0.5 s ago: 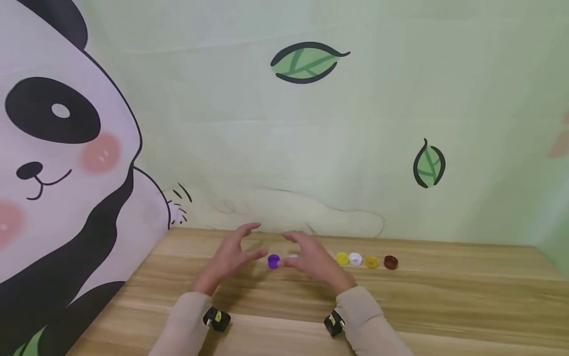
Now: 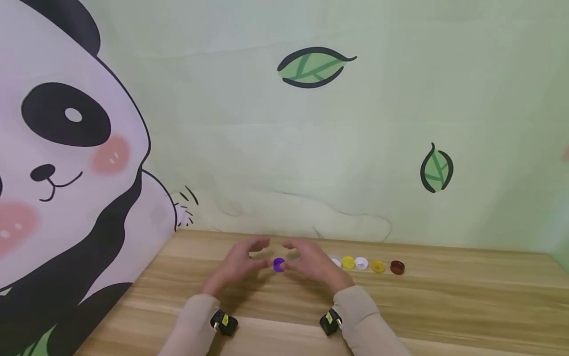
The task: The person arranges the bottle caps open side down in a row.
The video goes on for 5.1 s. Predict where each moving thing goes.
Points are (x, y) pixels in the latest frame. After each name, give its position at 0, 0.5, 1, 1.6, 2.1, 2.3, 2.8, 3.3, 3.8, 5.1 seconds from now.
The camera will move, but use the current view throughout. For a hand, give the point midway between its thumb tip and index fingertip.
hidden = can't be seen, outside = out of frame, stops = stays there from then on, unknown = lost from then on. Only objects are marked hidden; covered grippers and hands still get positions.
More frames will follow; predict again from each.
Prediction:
purple bottle cap: (279, 265) (279, 265) (280, 264) (278, 260) (281, 262) (280, 264) (279, 263) (280, 266) (279, 267) (272, 292)
left hand: (269, 244) (275, 255) (275, 257) (276, 255) (278, 256) (277, 257) (277, 258) (277, 261) (276, 263) (267, 287)
right hand: (279, 249) (280, 255) (279, 258) (277, 251) (280, 257) (279, 257) (281, 254) (278, 260) (277, 262) (271, 286)

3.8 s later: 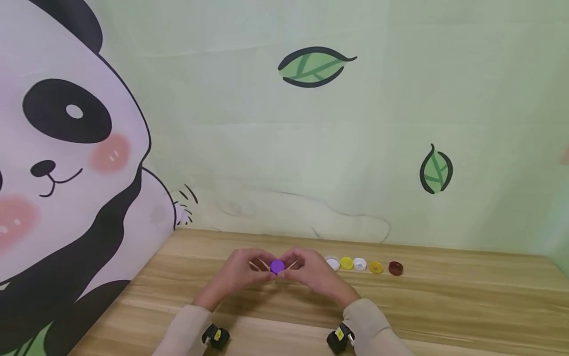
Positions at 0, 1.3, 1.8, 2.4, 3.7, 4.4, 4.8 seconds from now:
purple bottle cap: (277, 266) (270, 292) (270, 300) (271, 303) stops
left hand: (275, 263) (266, 286) (265, 292) (264, 295) (287, 251) (288, 253) (289, 256)
right hand: (276, 261) (270, 285) (271, 292) (272, 295) (294, 249) (299, 251) (298, 257)

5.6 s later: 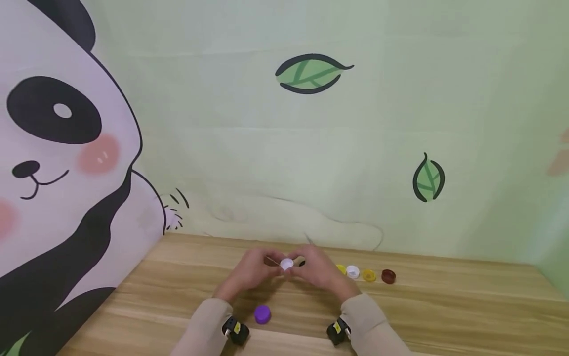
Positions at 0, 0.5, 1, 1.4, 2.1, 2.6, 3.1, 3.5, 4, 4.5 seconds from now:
small white bottle cap with red print: (286, 264) (287, 265) (288, 270) (288, 274) (290, 279) (290, 286) (289, 299) (288, 307) (286, 315) (287, 315)
left hand: (283, 261) (281, 259) (282, 266) (281, 268) (284, 272) (284, 281) (281, 291) (281, 299) (279, 302) (281, 296)
right hand: (283, 261) (283, 258) (287, 266) (287, 269) (289, 269) (288, 280) (287, 291) (287, 299) stops

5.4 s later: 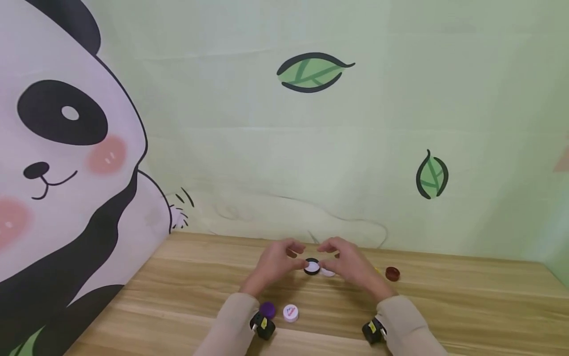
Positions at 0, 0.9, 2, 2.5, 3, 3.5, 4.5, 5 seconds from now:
large black bottle cap: (312, 266) (311, 264) (308, 260) (311, 263) (310, 264) (311, 265) (314, 287) (312, 298)
left hand: (302, 250) (301, 258) (299, 254) (303, 257) (304, 258) (304, 261) (304, 281) (302, 290)
right hand: (313, 249) (308, 259) (308, 257) (311, 257) (311, 253) (306, 261) (310, 281) (309, 290)

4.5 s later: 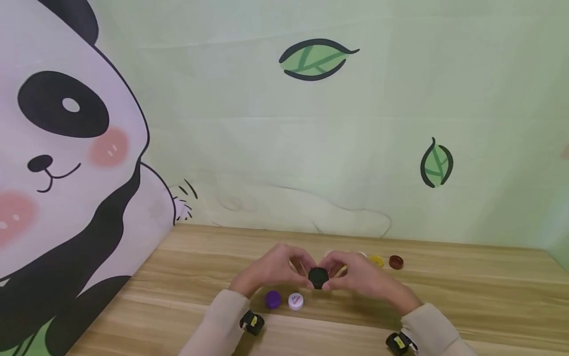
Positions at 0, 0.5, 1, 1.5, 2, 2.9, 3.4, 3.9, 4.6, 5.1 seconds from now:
large black bottle cap: (318, 277) (316, 288) (319, 297) (319, 300) stops
left hand: (309, 271) (307, 280) (307, 287) (308, 290) (308, 290) (313, 267) (317, 243) (321, 246) (322, 250) (326, 247)
right hand: (315, 271) (314, 280) (316, 288) (316, 291) (317, 292) (321, 268) (329, 244) (328, 248) (325, 250) (330, 243)

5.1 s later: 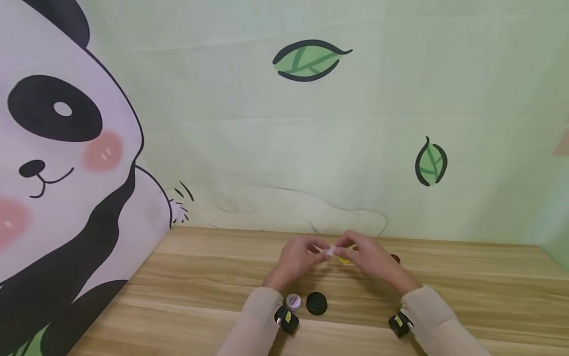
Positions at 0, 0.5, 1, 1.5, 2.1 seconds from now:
left hand: (323, 246) (327, 245) (328, 245) (332, 251) (332, 255)

